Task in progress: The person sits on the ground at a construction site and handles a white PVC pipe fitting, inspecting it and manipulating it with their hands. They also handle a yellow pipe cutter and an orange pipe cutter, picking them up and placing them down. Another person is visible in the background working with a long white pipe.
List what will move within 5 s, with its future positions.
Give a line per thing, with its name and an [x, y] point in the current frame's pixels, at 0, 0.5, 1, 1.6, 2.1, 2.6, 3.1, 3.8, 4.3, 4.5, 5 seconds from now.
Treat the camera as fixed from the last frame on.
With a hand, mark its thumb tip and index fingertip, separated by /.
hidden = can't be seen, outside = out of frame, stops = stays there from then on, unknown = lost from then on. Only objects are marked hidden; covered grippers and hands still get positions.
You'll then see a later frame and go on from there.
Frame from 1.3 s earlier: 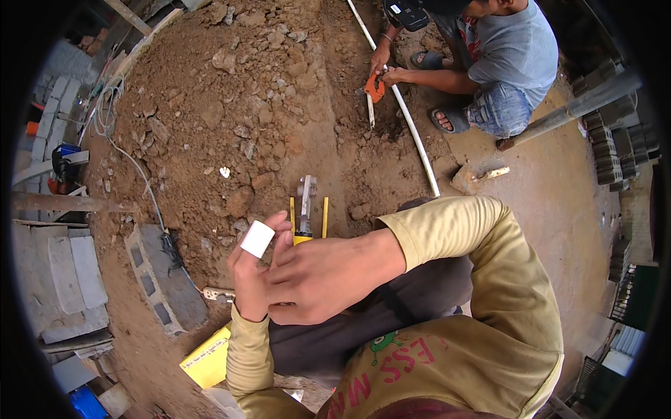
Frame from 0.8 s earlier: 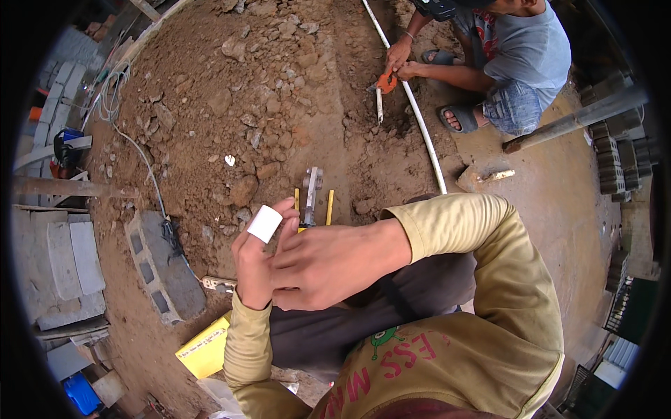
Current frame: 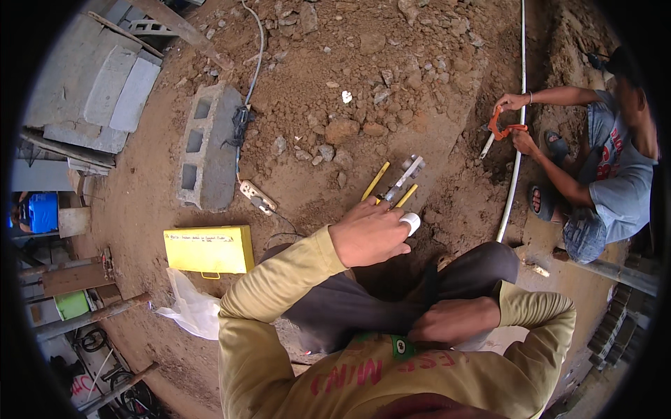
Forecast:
white PVC pipe fitting: [411, 223] [421, 214] [428, 201] [425, 207] [424, 223] [423, 222] [416, 231] [405, 244] [409, 240] [386, 231] [354, 169]
left hand: [404, 250]/[393, 232] [412, 246]/[403, 225] [419, 233]/[411, 213] [418, 236]/[409, 214] [416, 252]/[403, 233] [414, 251]/[407, 227] [403, 255]/[405, 230] [398, 253]/[401, 224] [393, 254]/[411, 224] [382, 246]/[399, 217] [353, 181]/[346, 170]
right hand: [429, 345]/[420, 339] [443, 282]/[426, 266] [474, 126]/[468, 97] [429, 250]/[414, 223] [418, 345]/[397, 336] [417, 348]/[397, 337] [418, 238]/[397, 211] [405, 252]/[405, 233] [411, 254]/[402, 236] [409, 250]/[396, 228] [412, 243]/[414, 232]

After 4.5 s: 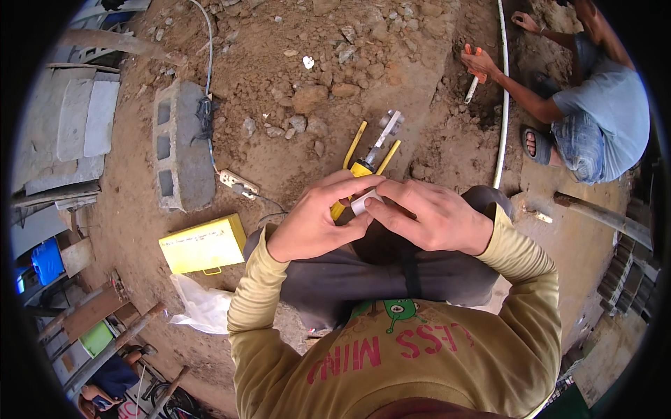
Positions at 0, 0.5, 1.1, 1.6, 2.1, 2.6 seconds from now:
white PVC pipe fitting: [365, 203] [319, 141] [355, 124] [349, 124] stops
left hand: [365, 219]/[378, 185] [322, 153]/[313, 143] [351, 126]/[346, 109] [337, 158]/[348, 132] [369, 223]/[365, 216] [354, 311]/[352, 294]
right hand: [395, 220]/[375, 199] [398, 210]/[396, 199] [406, 218]/[409, 205] [409, 220]/[407, 202] [425, 217]/[428, 204] [420, 279]/[424, 270]

